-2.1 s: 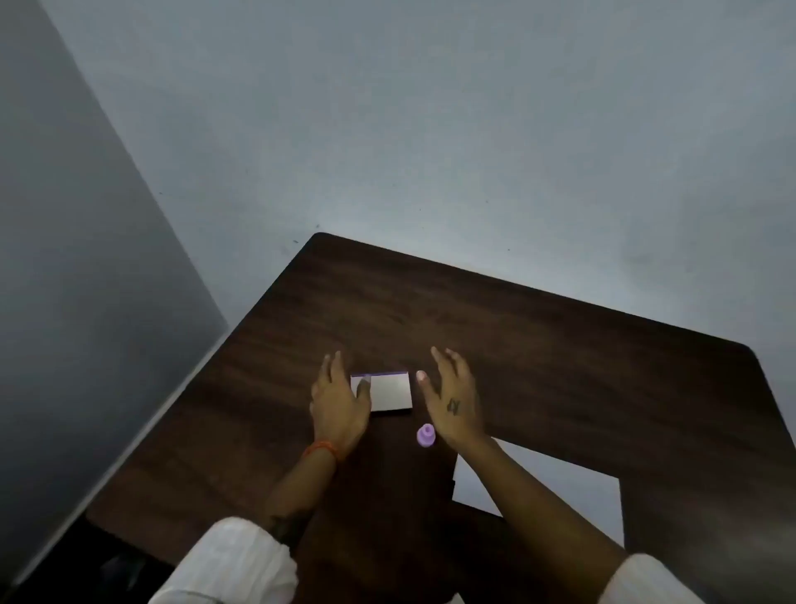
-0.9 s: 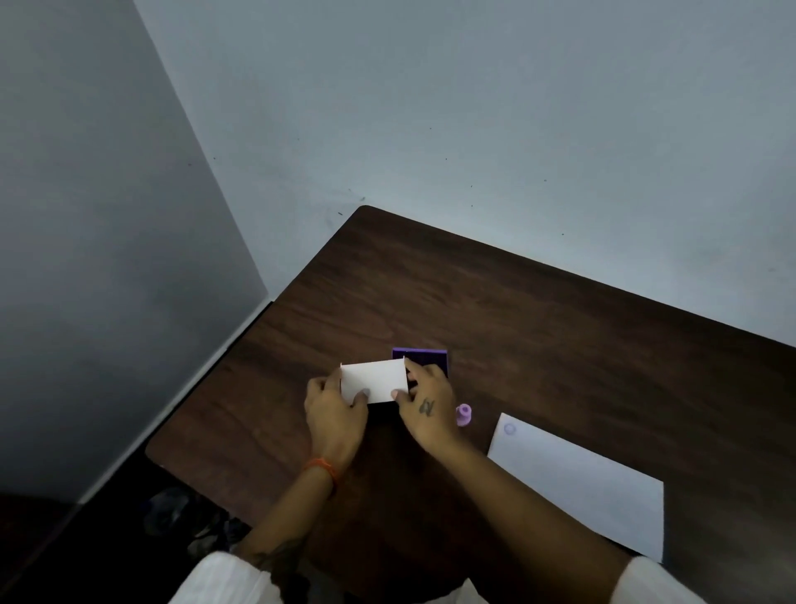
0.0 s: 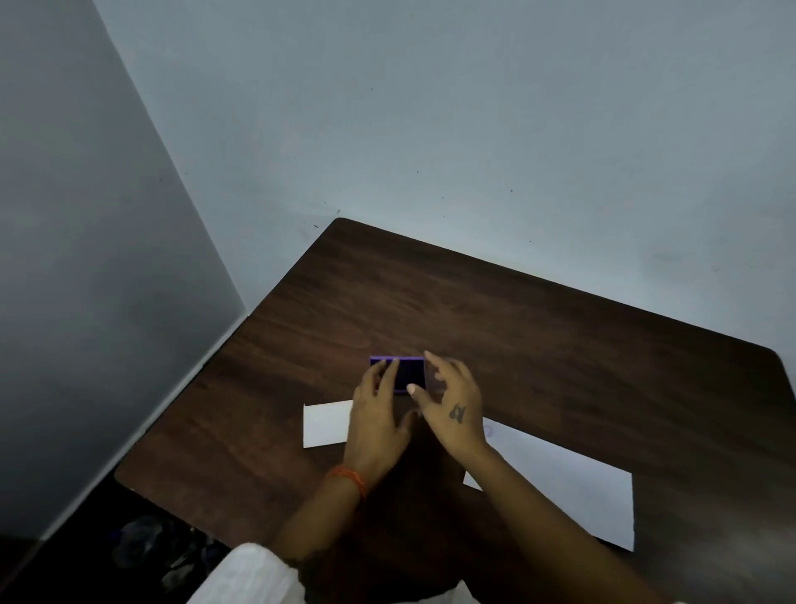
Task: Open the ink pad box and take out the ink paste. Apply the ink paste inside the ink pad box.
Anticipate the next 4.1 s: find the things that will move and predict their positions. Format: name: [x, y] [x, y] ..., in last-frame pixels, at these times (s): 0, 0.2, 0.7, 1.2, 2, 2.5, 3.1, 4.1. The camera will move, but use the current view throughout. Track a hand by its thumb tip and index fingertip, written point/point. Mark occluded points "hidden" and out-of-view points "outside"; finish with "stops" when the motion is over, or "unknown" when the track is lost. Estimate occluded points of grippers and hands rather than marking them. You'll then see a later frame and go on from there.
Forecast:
small lilac stamp: [424, 413] [424, 413] [448, 411] [462, 398] [479, 381] [476, 377] [445, 367] [390, 388]
round lilac stamp cap: hidden hidden hidden [448, 400] [444, 422] [438, 436] stops
left hand: [412, 409]/[394, 356] [437, 428]/[428, 382] [447, 414]/[444, 403] [455, 406]/[453, 392] [450, 427]/[450, 413] [439, 433]/[436, 406] [385, 397]/[370, 343] [392, 399]/[378, 352]
right hand: [411, 384]/[425, 349] [436, 407]/[449, 380] [440, 410]/[435, 409] [455, 400]/[450, 391] [484, 392]/[477, 378] [482, 386]/[478, 369] [453, 380]/[448, 360] [399, 392]/[385, 376]

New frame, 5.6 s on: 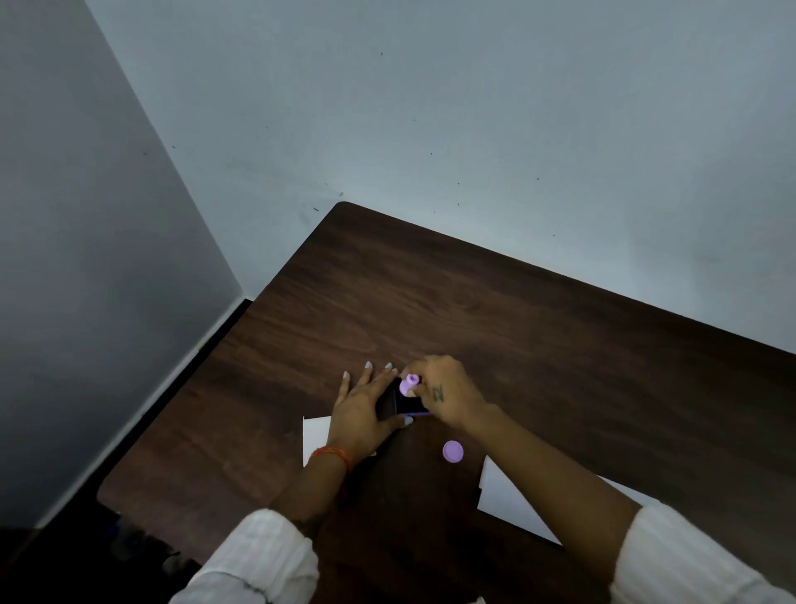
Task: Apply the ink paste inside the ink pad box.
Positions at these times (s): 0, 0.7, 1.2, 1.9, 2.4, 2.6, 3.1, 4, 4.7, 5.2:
small lilac stamp: [409, 385] [410, 395] [418, 384] [428, 386] [428, 382] [444, 382] [442, 384] [444, 390] [497, 395] [596, 438]
left hand: [410, 411]/[395, 360] [406, 409]/[392, 358] [409, 408]/[395, 357] [411, 410]/[396, 359] [411, 410]/[395, 358] [411, 409]/[397, 357] [414, 410]/[398, 358] [415, 409]/[401, 358] [414, 409]/[397, 353] [482, 426]/[469, 367]
right hand: [416, 378]/[424, 387] [416, 393]/[410, 391] [423, 387]/[419, 370] [430, 377]/[428, 375] [433, 378]/[429, 377] [443, 371]/[443, 375] [439, 374]/[439, 372] [442, 385]/[439, 379] [501, 405]/[492, 392] [601, 451]/[582, 433]

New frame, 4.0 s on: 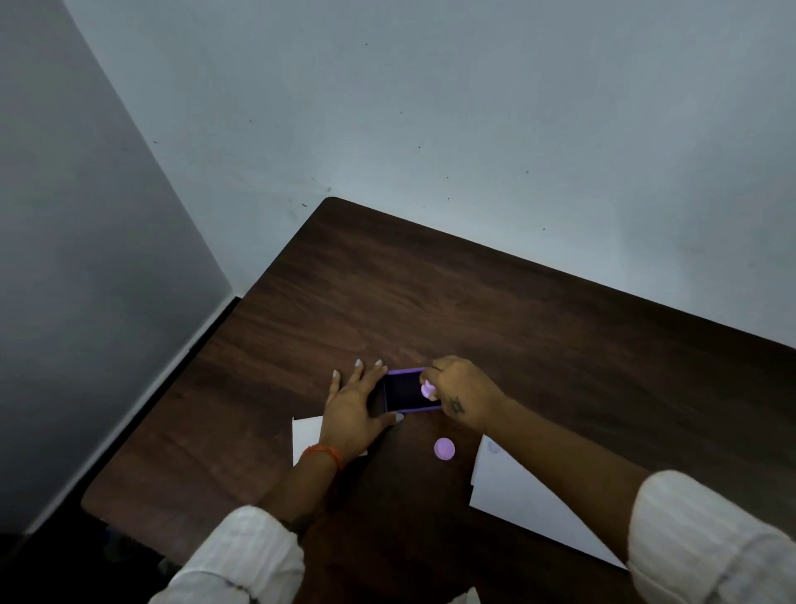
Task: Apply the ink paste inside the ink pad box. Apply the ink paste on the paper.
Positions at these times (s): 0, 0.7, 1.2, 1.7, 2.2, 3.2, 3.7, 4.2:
small lilac stamp: [428, 389] [479, 394] [578, 436] [578, 448] [538, 445] [517, 445] stops
left hand: [400, 409]/[385, 357] [398, 409]/[380, 352] [466, 424]/[453, 365] [506, 479]/[504, 410] [514, 476]/[506, 417] [511, 493]/[506, 418] stops
right hand: [426, 384]/[424, 378] [483, 404]/[474, 391] [582, 450]/[564, 431] [569, 442]/[575, 435] [530, 438]/[535, 436] [514, 447]/[518, 427] [516, 452]/[514, 425] [516, 456]/[514, 436]

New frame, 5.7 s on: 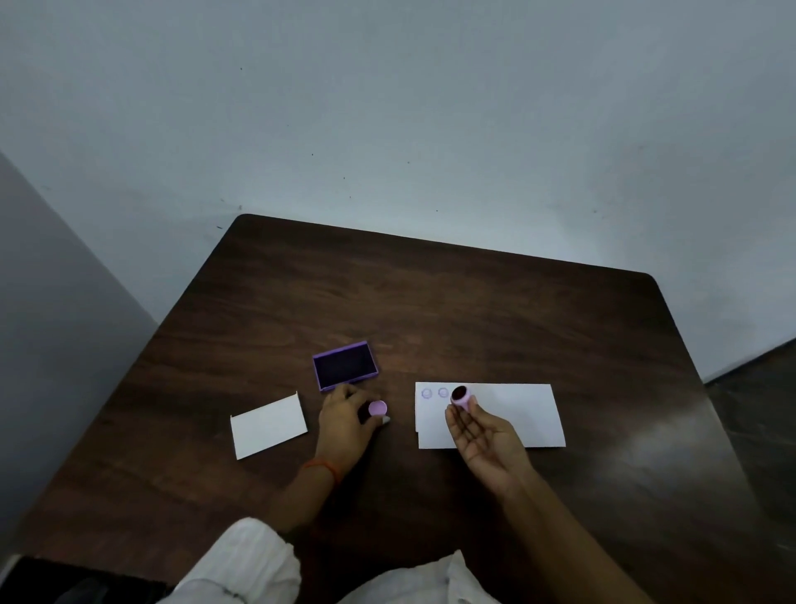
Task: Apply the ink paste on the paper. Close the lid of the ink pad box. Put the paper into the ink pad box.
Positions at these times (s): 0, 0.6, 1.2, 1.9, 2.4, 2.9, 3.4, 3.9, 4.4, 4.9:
small lilac stamp: [461, 396] [401, 391] [404, 396] [405, 398] [402, 401] [399, 400] [392, 392] stops
left hand: [387, 416]/[378, 394] [398, 408]/[400, 380] [395, 414]/[390, 378] [398, 413]/[394, 396] [397, 418]/[390, 399] [395, 415]/[388, 399] [385, 414]/[373, 373] [377, 411]/[364, 376] [292, 395]/[267, 368] [268, 424]/[230, 417]
right hand: [460, 399]/[451, 397] [395, 385]/[394, 378] [396, 401]/[389, 386] [396, 395]/[397, 381] [400, 399]/[397, 383] [391, 402]/[393, 384] [386, 393]/[385, 391] [385, 389]/[387, 386] [295, 380]/[312, 351] [291, 421]/[298, 391]

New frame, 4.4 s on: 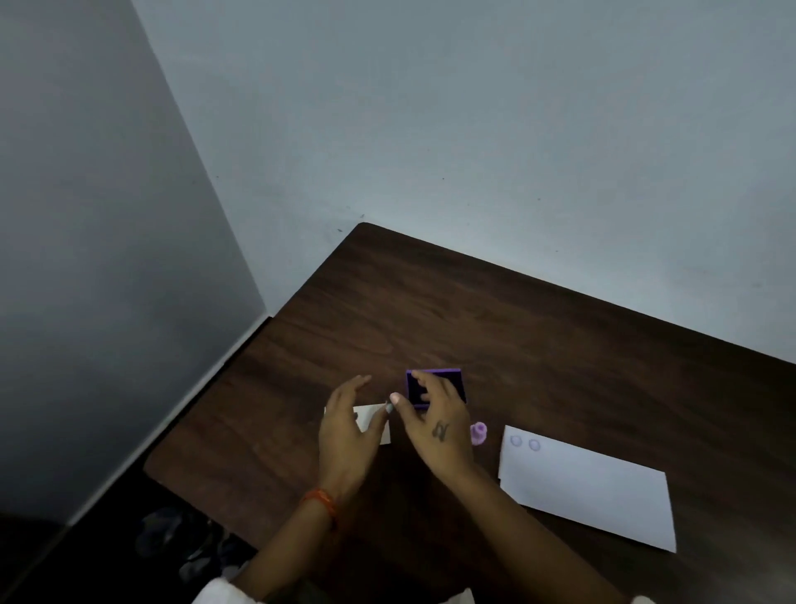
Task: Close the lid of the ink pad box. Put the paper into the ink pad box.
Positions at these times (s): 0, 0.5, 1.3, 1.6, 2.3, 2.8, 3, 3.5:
white ink pad lid: [366, 422] [361, 425] [432, 385] [437, 393] [434, 396] [433, 396] [433, 396] [432, 390]
left hand: [388, 405]/[371, 373] [358, 425]/[325, 408] [428, 389]/[395, 364] [432, 400]/[407, 379] [423, 403]/[403, 379] [415, 402]/[403, 382] [409, 399]/[400, 380] [407, 392]/[396, 380]
right hand: [395, 391]/[413, 367] [378, 428]/[388, 401] [454, 390]/[459, 372] [458, 394]/[466, 378] [453, 400]/[462, 381] [453, 399]/[459, 382] [453, 398]/[459, 381] [451, 392]/[462, 376]

